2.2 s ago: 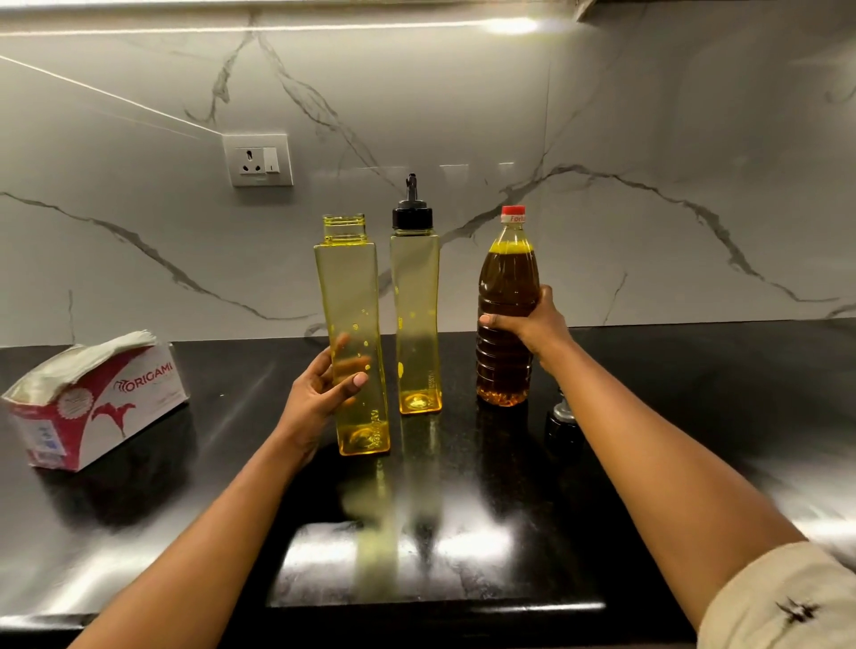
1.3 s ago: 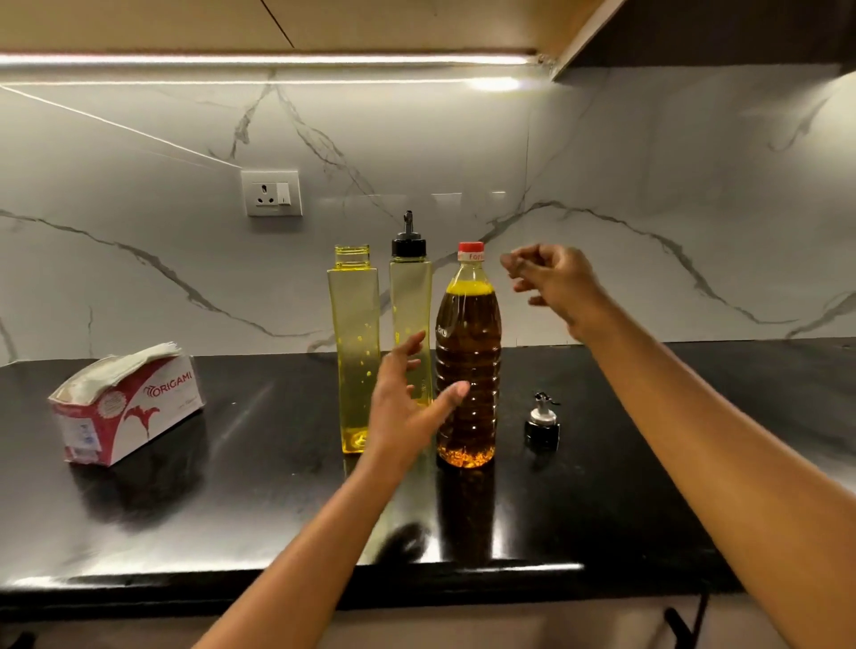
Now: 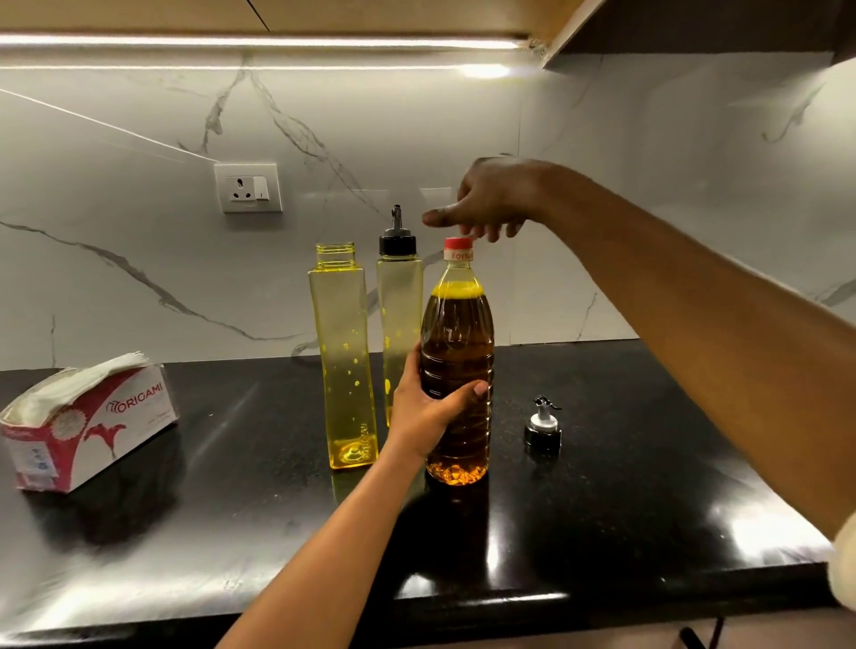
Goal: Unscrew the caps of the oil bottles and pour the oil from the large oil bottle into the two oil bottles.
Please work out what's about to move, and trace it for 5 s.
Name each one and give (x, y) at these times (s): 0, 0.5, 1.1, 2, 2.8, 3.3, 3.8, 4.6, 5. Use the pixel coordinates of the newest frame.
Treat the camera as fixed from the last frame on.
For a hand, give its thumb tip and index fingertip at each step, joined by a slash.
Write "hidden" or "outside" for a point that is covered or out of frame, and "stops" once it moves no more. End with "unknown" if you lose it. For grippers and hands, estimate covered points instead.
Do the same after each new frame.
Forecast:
large ribbed plastic oil bottle: (457, 372) (458, 372) (458, 372) (459, 374) (457, 377) (444, 341) (438, 303) (454, 238) (453, 232)
open yellow square dispenser bottle: (344, 361) (344, 361) (344, 361) (344, 361) (347, 369) (337, 388) (334, 399) stops
red bottle cap: (457, 242) (454, 231) (531, 445) (544, 463) stops
left hand: (498, 385)/(443, 340) (498, 385)/(444, 344) (491, 389)/(446, 346) (433, 360)/(382, 308) (381, 346)/(333, 312) (367, 370)/(330, 331) (361, 380)/(331, 333) stops
right hand: (424, 221)/(462, 235) (455, 238)/(441, 233) (533, 459)/(523, 439) (470, 272)/(476, 268) (429, 260)/(431, 281) (392, 232)/(405, 254) (349, 239)/(378, 247) (349, 231)/(368, 237) (346, 228)/(366, 234)

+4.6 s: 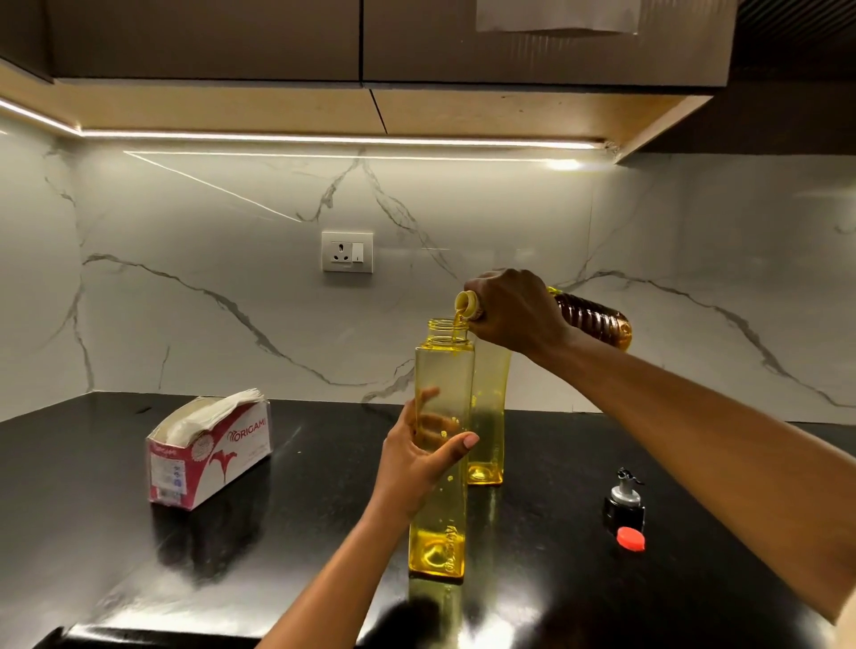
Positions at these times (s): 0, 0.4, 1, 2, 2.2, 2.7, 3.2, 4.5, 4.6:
large ribbed plastic oil bottle: (559, 316) (557, 311) (549, 302) (549, 286) (548, 284) (549, 280) (545, 276) (543, 269) (543, 267)
right hand: (466, 304)/(481, 309) (462, 301)/(478, 306) (461, 305)/(471, 300) (457, 304)/(470, 294) stops

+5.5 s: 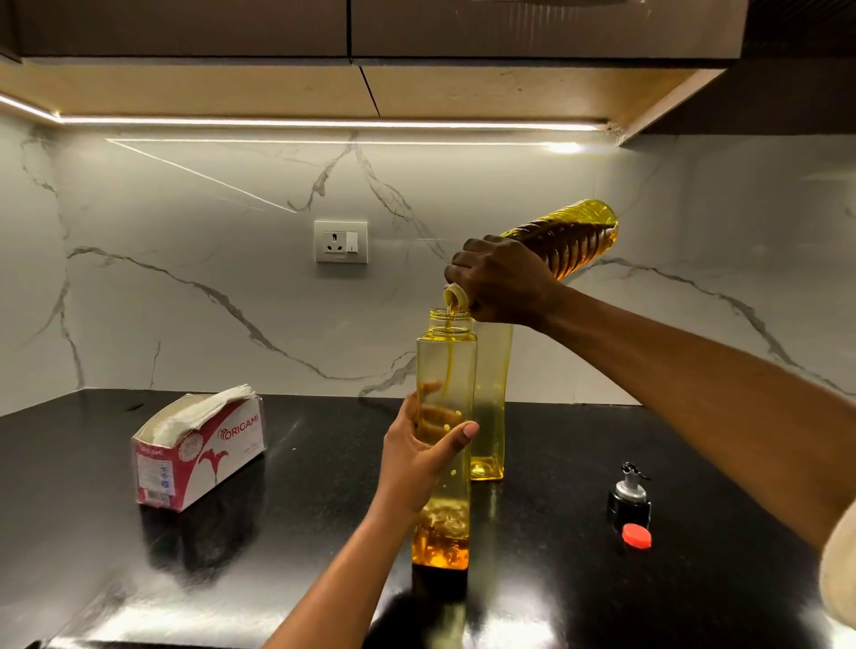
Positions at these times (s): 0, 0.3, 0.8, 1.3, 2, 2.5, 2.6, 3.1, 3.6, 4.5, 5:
large ribbed plastic oil bottle: (542, 252) (541, 247) (539, 248) (540, 245) (539, 244) (538, 239) (537, 240) (537, 238) (535, 236) stops

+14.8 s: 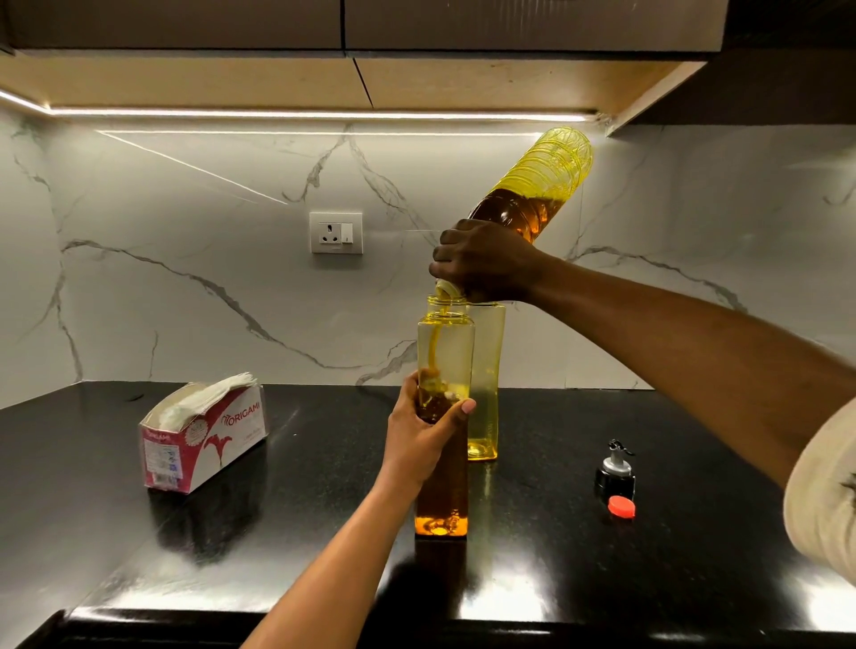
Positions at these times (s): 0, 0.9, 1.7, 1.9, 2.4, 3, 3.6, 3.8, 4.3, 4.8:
large ribbed plastic oil bottle: (518, 209) (528, 221) (538, 255) (541, 269) (542, 315) (536, 348) (528, 383) (533, 389) (548, 396) (549, 396)
right hand: (453, 281)/(450, 271) (457, 286)/(457, 278) (456, 285)/(461, 284) (455, 283)/(463, 284) (458, 295)/(472, 296) (462, 301)/(479, 303) (498, 281)/(504, 294) (503, 290)/(508, 305) (524, 306)/(530, 313) (522, 315)/(532, 314)

